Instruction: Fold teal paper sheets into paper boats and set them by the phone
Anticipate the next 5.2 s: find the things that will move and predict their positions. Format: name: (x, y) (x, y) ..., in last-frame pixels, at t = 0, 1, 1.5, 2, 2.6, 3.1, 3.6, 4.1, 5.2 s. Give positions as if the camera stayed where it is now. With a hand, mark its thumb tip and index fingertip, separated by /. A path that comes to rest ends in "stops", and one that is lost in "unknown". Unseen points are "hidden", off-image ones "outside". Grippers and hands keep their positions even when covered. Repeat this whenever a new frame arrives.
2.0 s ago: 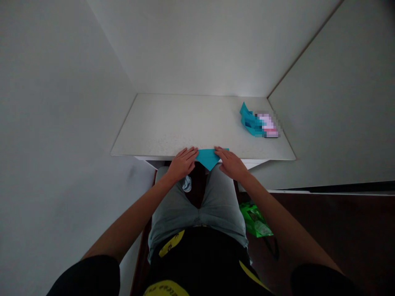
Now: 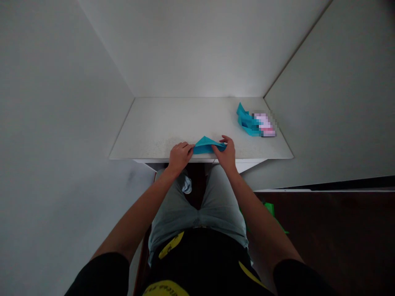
teal folded paper boat: (206, 146) (204, 144) (199, 145) (200, 151) (201, 153) (202, 157) (202, 148) (201, 148) (202, 137)
left hand: (191, 149)/(194, 147) (198, 148)/(194, 142) (187, 142)/(191, 138) (192, 156)/(196, 150) (194, 150)/(200, 143) (194, 160)/(197, 153) (193, 147)/(194, 144) (195, 161)/(198, 151) (195, 138)/(193, 141)
right hand: (214, 145)/(222, 136) (208, 142)/(208, 134) (210, 146)/(203, 137) (206, 161)/(205, 150) (205, 150)/(201, 144) (211, 162)/(208, 156) (212, 146)/(209, 143) (196, 160)/(195, 147) (205, 142)/(207, 140)

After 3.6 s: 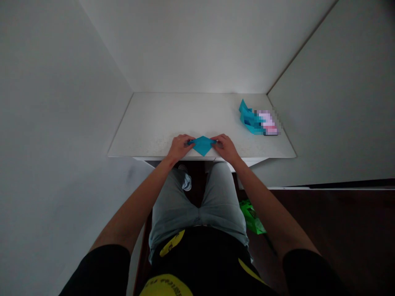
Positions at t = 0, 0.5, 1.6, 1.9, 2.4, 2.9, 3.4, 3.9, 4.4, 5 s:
teal folded paper boat: (203, 146) (202, 146) (204, 135) (206, 138) (206, 140) (200, 144) (200, 147) (199, 138) (197, 141) (195, 140)
left hand: (194, 144)/(195, 142) (196, 159)/(199, 148) (197, 135)/(194, 139) (200, 139)/(198, 142) (202, 147)/(202, 134) (193, 139)/(199, 139) (200, 139)/(200, 141) (182, 130)/(182, 133) (192, 145)/(192, 138) (198, 157)/(197, 141)
right hand: (213, 144)/(210, 140) (197, 157)/(196, 145) (206, 140)/(209, 138) (204, 142)/(206, 140) (203, 143)/(203, 139) (207, 142)/(202, 140) (200, 140)/(203, 145) (213, 131)/(211, 134) (209, 134)/(210, 135) (193, 151)/(194, 140)

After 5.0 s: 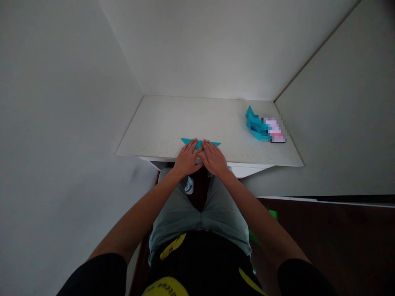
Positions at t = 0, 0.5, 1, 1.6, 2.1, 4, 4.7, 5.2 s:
teal folded paper boat: (201, 144) (200, 145) (205, 148) (204, 146) (251, 134) (304, 130) (220, 140) (199, 138)
left hand: (203, 161)/(202, 144) (200, 150)/(190, 135) (202, 150)/(201, 143) (202, 151)/(202, 147) (197, 142)/(184, 127) (196, 143)/(185, 131) (200, 145)/(194, 133) (196, 135)/(197, 140)
right hand: (198, 154)/(200, 144) (209, 157)/(212, 144) (215, 151)/(216, 146) (218, 152)/(215, 151) (263, 144)/(258, 143) (362, 241)/(333, 157) (231, 141)/(229, 140) (208, 148)/(212, 141)

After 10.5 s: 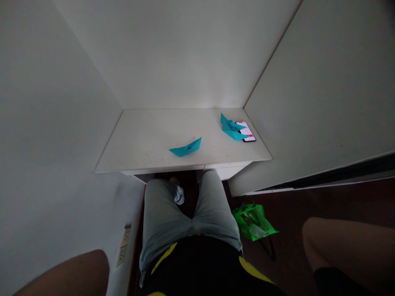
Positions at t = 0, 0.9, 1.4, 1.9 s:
teal folded paper boat: (186, 149) (186, 149) (187, 147) (194, 145)

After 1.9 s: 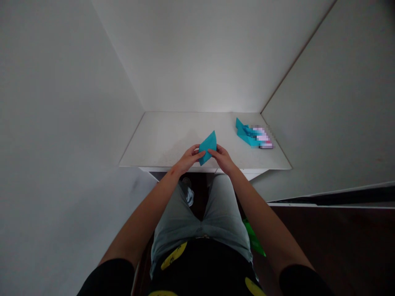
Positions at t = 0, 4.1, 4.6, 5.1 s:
teal folded paper boat: (208, 148) (187, 146) (187, 146) (189, 143)

